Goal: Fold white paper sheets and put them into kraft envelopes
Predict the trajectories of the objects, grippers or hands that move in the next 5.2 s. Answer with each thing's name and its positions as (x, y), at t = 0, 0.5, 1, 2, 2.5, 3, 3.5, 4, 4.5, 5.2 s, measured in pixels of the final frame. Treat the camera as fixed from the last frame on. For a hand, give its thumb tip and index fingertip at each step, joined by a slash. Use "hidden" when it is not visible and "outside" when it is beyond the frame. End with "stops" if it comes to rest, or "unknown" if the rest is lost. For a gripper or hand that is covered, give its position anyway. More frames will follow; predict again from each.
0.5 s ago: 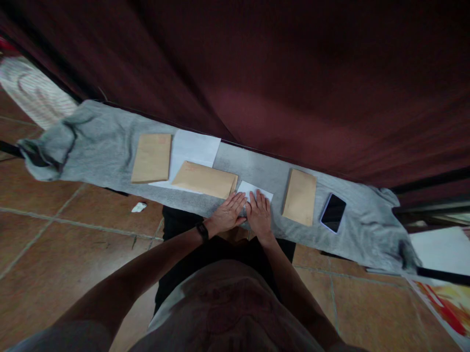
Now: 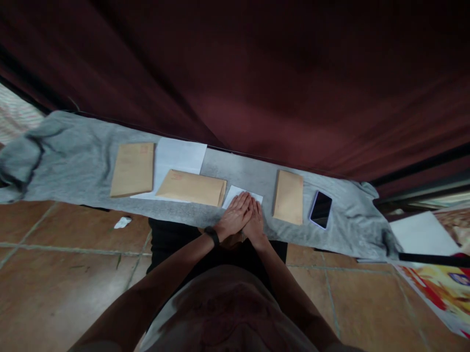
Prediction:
left hand: (249, 212)/(251, 198) (247, 206)/(245, 192) (245, 208)/(244, 193) (240, 214)/(238, 198) (226, 221)/(230, 198) (206, 208)/(213, 179) (208, 203)/(214, 173) stops
right hand: (242, 214)/(243, 199) (248, 211)/(250, 199) (249, 208)/(253, 198) (251, 207)/(256, 196) (246, 206)/(248, 194) (239, 203)/(235, 194) (217, 192)/(214, 190) (214, 184)/(214, 185) (220, 188)/(219, 183) (256, 212)/(264, 199)

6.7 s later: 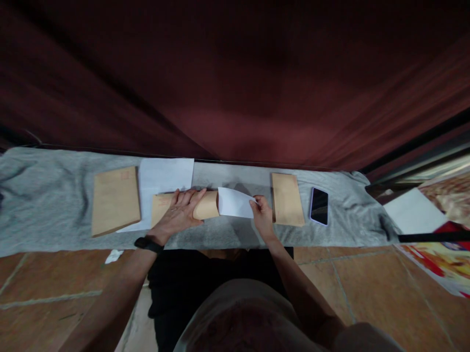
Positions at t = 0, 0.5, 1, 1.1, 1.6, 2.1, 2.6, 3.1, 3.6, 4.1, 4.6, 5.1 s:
kraft envelope: (185, 206) (186, 206) (188, 207) (189, 207) (194, 208) (197, 208) (199, 208) (199, 208) (198, 208) (200, 209) (205, 203) (217, 198)
left hand: (201, 219)/(204, 191) (202, 219)/(204, 190) (204, 220)/(207, 190) (205, 221)/(208, 190) (208, 223)/(211, 192) (211, 223)/(215, 192) (212, 223)/(217, 193) (211, 223)/(216, 193) (212, 224)/(217, 194) (211, 225)/(217, 195) (211, 220)/(219, 193) (226, 210)/(223, 208)
right hand: (252, 202)/(252, 203) (249, 198)/(248, 197) (242, 200)/(240, 200) (241, 201)/(238, 200) (232, 204)/(227, 209) (230, 207)/(226, 212) (228, 206)/(225, 210) (228, 207)/(227, 208) (229, 207)/(229, 208) (231, 208)/(232, 205) (233, 208)/(230, 208) unknown

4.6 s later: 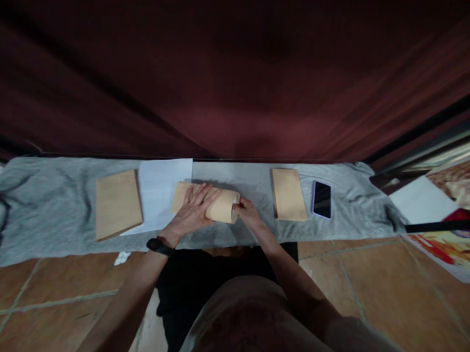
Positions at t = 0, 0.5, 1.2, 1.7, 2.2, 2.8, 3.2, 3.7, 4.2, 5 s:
kraft envelope: (206, 202) (217, 197) (233, 189) (230, 193) stops
left hand: (213, 219)/(218, 191) (226, 208)/(224, 206) (236, 213)/(231, 211) (226, 217)/(222, 209) (229, 201)/(229, 190) (238, 185)/(241, 174) (240, 200)/(245, 189) (239, 221)/(243, 208) (233, 235)/(238, 220) (232, 235)/(239, 220)

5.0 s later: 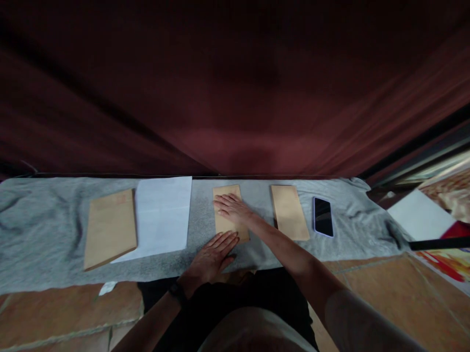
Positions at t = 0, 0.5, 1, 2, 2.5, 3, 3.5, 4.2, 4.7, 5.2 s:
kraft envelope: (230, 215) (230, 215) (229, 212) (230, 214) (230, 210) (230, 212) (230, 212) (230, 212) (231, 210) (243, 212)
left hand: (233, 259)/(240, 241) (232, 258)/(239, 241) (232, 259)/(236, 242) (239, 223)/(243, 210) (228, 245)/(234, 235) (229, 245)/(235, 233) (230, 257)/(233, 238) (226, 246)/(224, 237) (233, 231)/(225, 219) (238, 235)/(235, 234)
right hand: (219, 213)/(213, 204) (218, 215)/(213, 205) (233, 247)/(228, 231) (243, 251)/(235, 242) (242, 240)/(238, 240) (243, 236)/(239, 235) (234, 257)/(234, 240) (242, 250)/(241, 235) (240, 241)/(239, 233) (242, 232)/(236, 238)

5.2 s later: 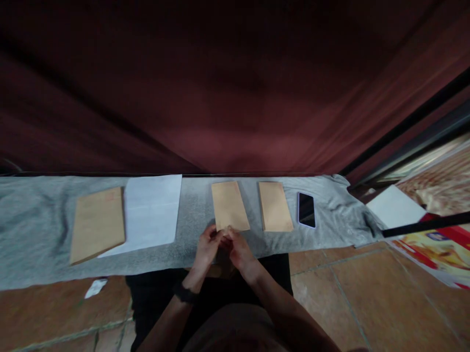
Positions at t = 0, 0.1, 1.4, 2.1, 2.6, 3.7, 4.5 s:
kraft envelope: (230, 206) (228, 207) (223, 215) stops
left hand: (224, 228)/(222, 227) (223, 230)/(220, 234) (227, 199)/(231, 189) (233, 237)/(240, 222) (232, 261)/(233, 241) (234, 256)/(235, 238) (230, 256)/(231, 239)
right hand: (228, 225)/(223, 231) (227, 225)/(222, 233) (233, 251)/(227, 237) (238, 249)/(232, 239) (232, 245)/(227, 232) (228, 204)/(226, 192) (239, 249)/(232, 236)

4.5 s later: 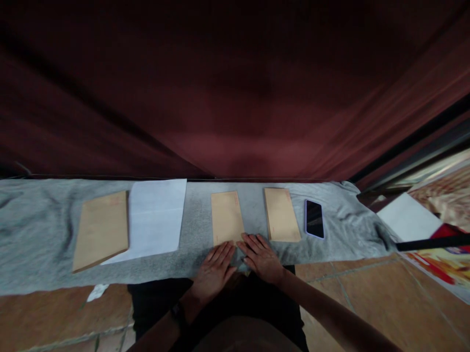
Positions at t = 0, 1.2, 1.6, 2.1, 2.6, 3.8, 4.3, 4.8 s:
left hand: (235, 266)/(236, 247) (236, 230)/(241, 216) (232, 266)/(238, 245) (236, 270)/(232, 247) (235, 268)/(223, 248) (244, 261)/(241, 243) stops
right hand: (244, 259)/(238, 244) (243, 261)/(237, 244) (244, 261)/(238, 244) (234, 257)/(230, 240) (240, 262)/(239, 240) (231, 209)/(232, 198) (224, 209)/(227, 196) (217, 228)/(212, 217)

